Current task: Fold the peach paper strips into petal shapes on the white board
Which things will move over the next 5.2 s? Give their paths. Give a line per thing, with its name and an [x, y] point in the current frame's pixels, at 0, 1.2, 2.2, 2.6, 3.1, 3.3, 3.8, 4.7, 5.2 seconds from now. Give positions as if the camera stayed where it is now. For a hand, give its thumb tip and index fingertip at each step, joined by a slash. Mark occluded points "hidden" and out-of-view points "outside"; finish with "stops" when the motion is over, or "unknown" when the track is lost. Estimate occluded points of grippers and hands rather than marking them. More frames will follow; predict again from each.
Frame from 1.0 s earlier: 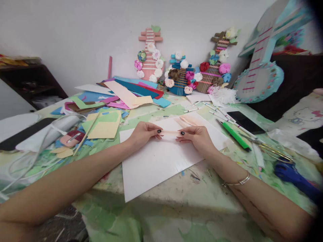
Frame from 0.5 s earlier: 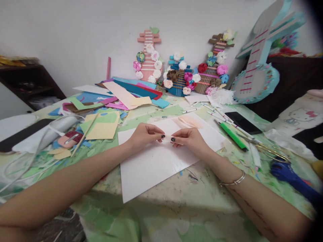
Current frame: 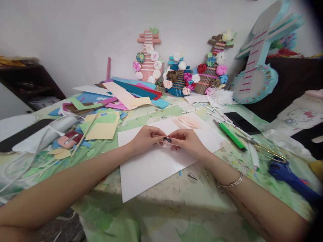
peach paper strip: [167, 143] [170, 139] [168, 141] [169, 138] [168, 137] [168, 133] [171, 133] [169, 136] [170, 137]
left hand: [167, 138]/[167, 140] [165, 137]/[161, 139] [167, 139]/[164, 141] [164, 135]/[159, 138] [159, 139]/[165, 121] [162, 150]/[173, 127] [164, 134]/[162, 133] [166, 133]/[161, 131] [166, 134]/[163, 133]
right hand: [168, 140]/[167, 140] [172, 136]/[174, 137] [169, 140]/[169, 143] [176, 136]/[176, 137] [182, 133]/[178, 131] [182, 133]/[179, 129] [180, 132]/[176, 131] [173, 136]/[176, 136] [175, 136]/[174, 135]

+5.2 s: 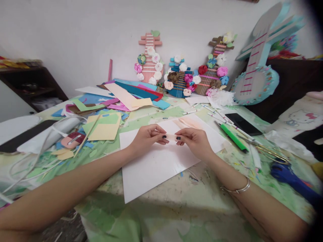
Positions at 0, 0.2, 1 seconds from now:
left hand: [167, 135]/[165, 134] [169, 138]/[166, 137] [170, 146]/[171, 140]
right hand: [177, 137]/[175, 136] [174, 141]/[172, 137] [173, 143]/[171, 145]

